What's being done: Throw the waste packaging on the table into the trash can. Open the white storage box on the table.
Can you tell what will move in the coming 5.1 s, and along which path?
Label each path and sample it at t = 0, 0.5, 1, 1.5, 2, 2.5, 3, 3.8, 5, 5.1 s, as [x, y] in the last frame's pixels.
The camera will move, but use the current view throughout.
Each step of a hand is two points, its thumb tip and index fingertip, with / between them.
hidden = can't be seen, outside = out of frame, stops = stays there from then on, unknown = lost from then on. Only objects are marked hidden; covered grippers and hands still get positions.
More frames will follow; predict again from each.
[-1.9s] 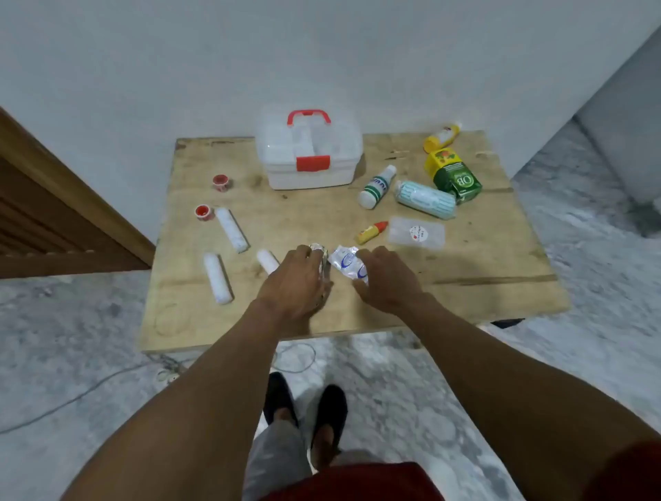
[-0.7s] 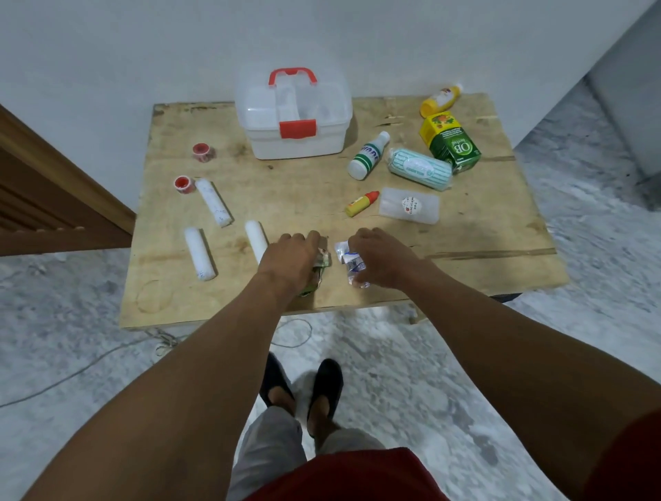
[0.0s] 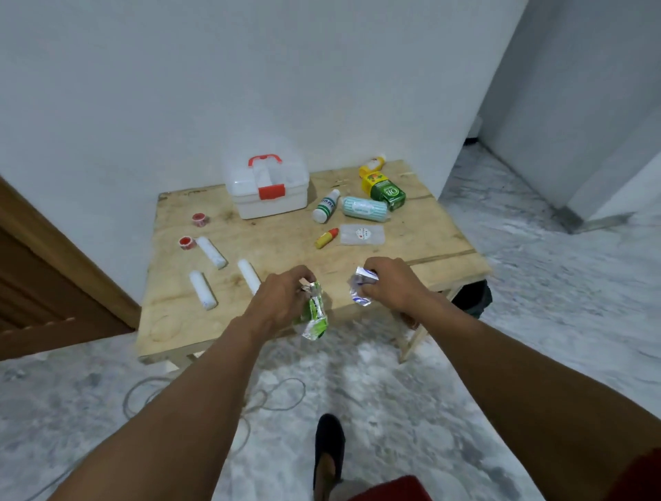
green and silver wrapper: [315, 313] [410, 304] [582, 287] [534, 247] [473, 254] [438, 282] hidden hidden hidden hidden
silver and blue wrapper: [362, 286] [474, 299] [658, 289] [578, 244] [498, 249] [449, 286] [464, 256] hidden hidden hidden
left hand: [307, 291]/[312, 282] [412, 286]/[415, 277] [590, 271]/[592, 265] [536, 236]/[536, 234] [462, 246]/[465, 244] [435, 278]/[428, 275] [460, 255]/[452, 248] [563, 159]/[548, 147] [324, 246]/[304, 237] [301, 228]/[280, 219]
right hand: [361, 291]/[371, 287] [462, 300]/[468, 273] [641, 288]/[630, 270] [570, 247]/[560, 237] [500, 249]/[491, 246] [452, 286]/[446, 278] [475, 255]/[473, 252] [590, 143]/[580, 128] [353, 213]/[352, 198] [329, 203]/[328, 189]

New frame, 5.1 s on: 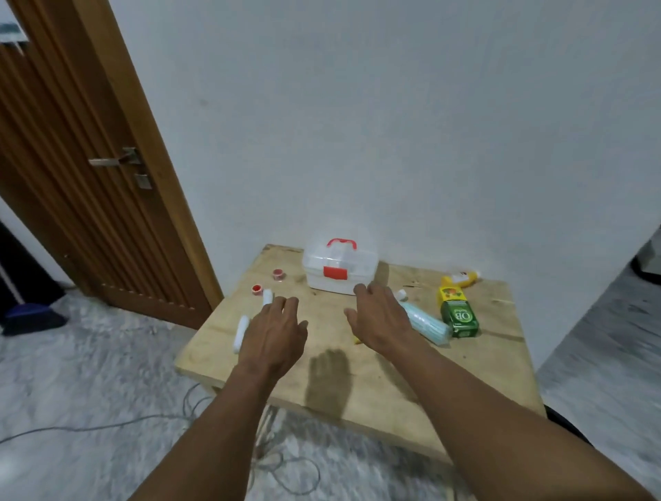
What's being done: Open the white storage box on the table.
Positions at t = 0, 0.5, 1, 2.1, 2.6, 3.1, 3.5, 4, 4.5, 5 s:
white storage box with clear lid and red latch: [340, 267] [340, 267] [340, 267] [340, 267] [340, 267] [340, 267] [343, 260] [345, 261] [345, 256] [340, 249]
left hand: [305, 320]/[295, 304] [305, 282]/[296, 267] [324, 274]/[313, 251] [318, 272]/[312, 247] [322, 261]/[314, 244] [317, 268]/[312, 242] [315, 268]/[312, 241] [318, 270]/[310, 240] [325, 269]/[315, 245] [328, 261]/[318, 238]
right hand: [347, 306]/[358, 292] [337, 276]/[343, 261] [341, 287]/[349, 262] [342, 265]/[345, 255] [336, 283]/[342, 257] [336, 255]/[337, 266] [336, 253]/[339, 269] [337, 255]/[342, 271] [334, 254]/[335, 257] [347, 199]/[349, 218]

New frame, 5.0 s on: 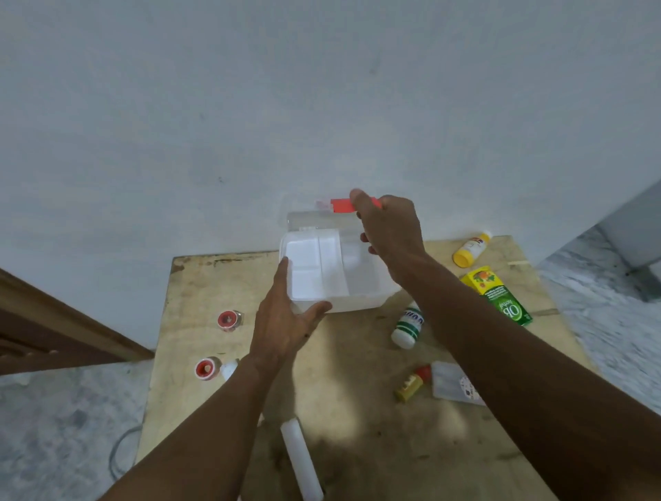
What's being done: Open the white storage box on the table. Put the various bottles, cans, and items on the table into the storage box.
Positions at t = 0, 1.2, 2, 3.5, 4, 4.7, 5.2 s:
white storage box with clear lid and red latch: [340, 265] [344, 270] [348, 290] stops
green and yellow medicine carton: [498, 296] [498, 296] [498, 296] [498, 296] [486, 286] [481, 286] [465, 254]
left hand: [332, 299]/[297, 256] [310, 305]/[279, 265] [317, 328]/[291, 281] [357, 332]/[303, 277] [354, 328]/[306, 276] [365, 330]/[314, 275] [359, 330]/[308, 277]
right hand: [354, 187]/[357, 219] [360, 162]/[367, 189] [356, 174]/[366, 205] [470, 343]/[477, 326] [485, 312]/[491, 296] [494, 310]/[506, 281] [466, 287]/[487, 255]

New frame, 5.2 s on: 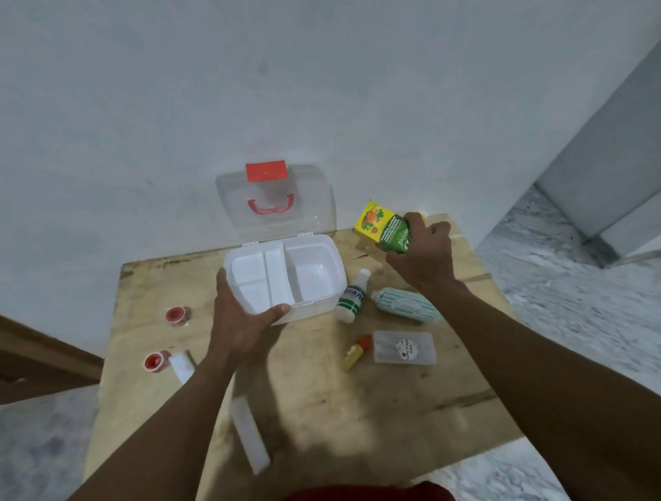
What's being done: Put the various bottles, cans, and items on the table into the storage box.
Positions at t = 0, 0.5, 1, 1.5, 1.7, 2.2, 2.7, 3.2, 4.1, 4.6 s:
green and yellow medicine carton: [386, 228] [317, 247] [308, 258] [295, 270] stops
teal striped cotton roll pack: [407, 305] [407, 305] [407, 305] [407, 305] [407, 305] [407, 305] [407, 305] [387, 299] [384, 252] [310, 286]
right hand: [387, 257]/[405, 227] [346, 262]/[335, 228] [334, 266]/[327, 243] [304, 282]/[305, 261] [298, 286]/[303, 260] [294, 288]/[302, 261] [304, 278]/[306, 256] [391, 298]/[394, 281] [396, 270]/[402, 245] [330, 274]/[320, 267]

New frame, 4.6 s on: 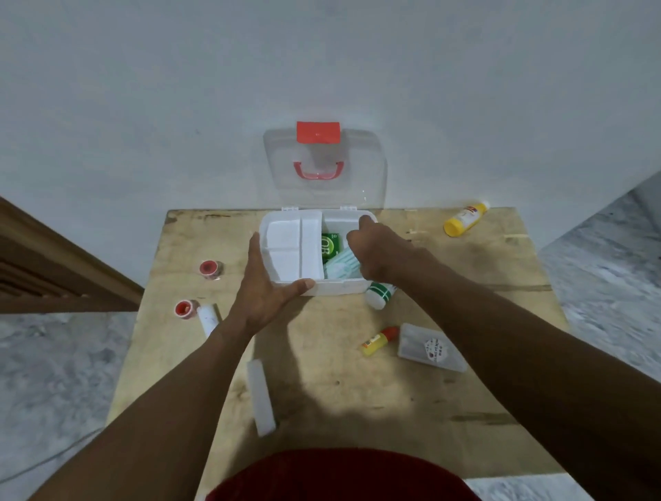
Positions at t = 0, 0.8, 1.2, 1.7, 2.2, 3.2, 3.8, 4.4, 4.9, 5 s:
teal striped cotton roll pack: [344, 264] [328, 269] stops
small clear plastic case with round sticker: [432, 348] [432, 348] [432, 348] [432, 348] [424, 347] [420, 243] [344, 239] [331, 242] [328, 238] [327, 238]
right hand: [367, 255]/[358, 246] [332, 273]/[331, 268] [333, 270]/[332, 265] [403, 290]/[399, 285] [425, 385]/[434, 329] [429, 274]/[441, 240] [360, 251]/[364, 223] [334, 256]/[344, 235] [321, 249]/[328, 228] [322, 249]/[329, 228]

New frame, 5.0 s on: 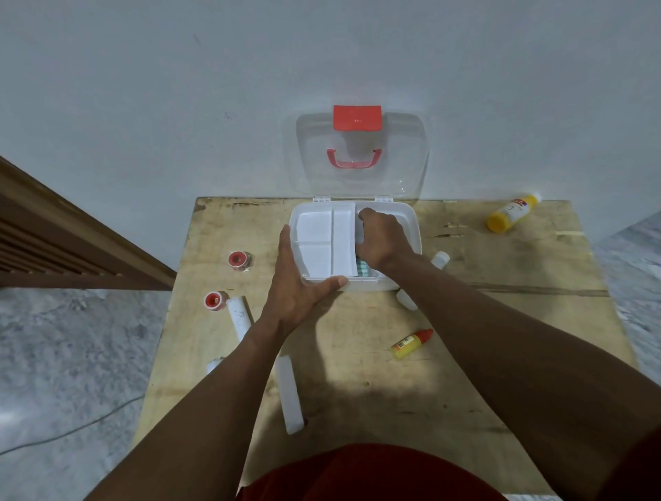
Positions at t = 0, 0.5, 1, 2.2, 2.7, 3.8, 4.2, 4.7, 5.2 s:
yellow bottle with white cap: [513, 213] [513, 213] [513, 213] [496, 240] [500, 234] [411, 199] [396, 217] [383, 220] [388, 220]
right hand: [353, 244]/[361, 221] [386, 226]/[392, 211] [505, 214]/[517, 212] [492, 217]/[524, 203] [485, 231]/[510, 199] [404, 204]/[413, 163] [390, 222]/[394, 191] [384, 240]/[386, 211] [423, 239]/[404, 225]

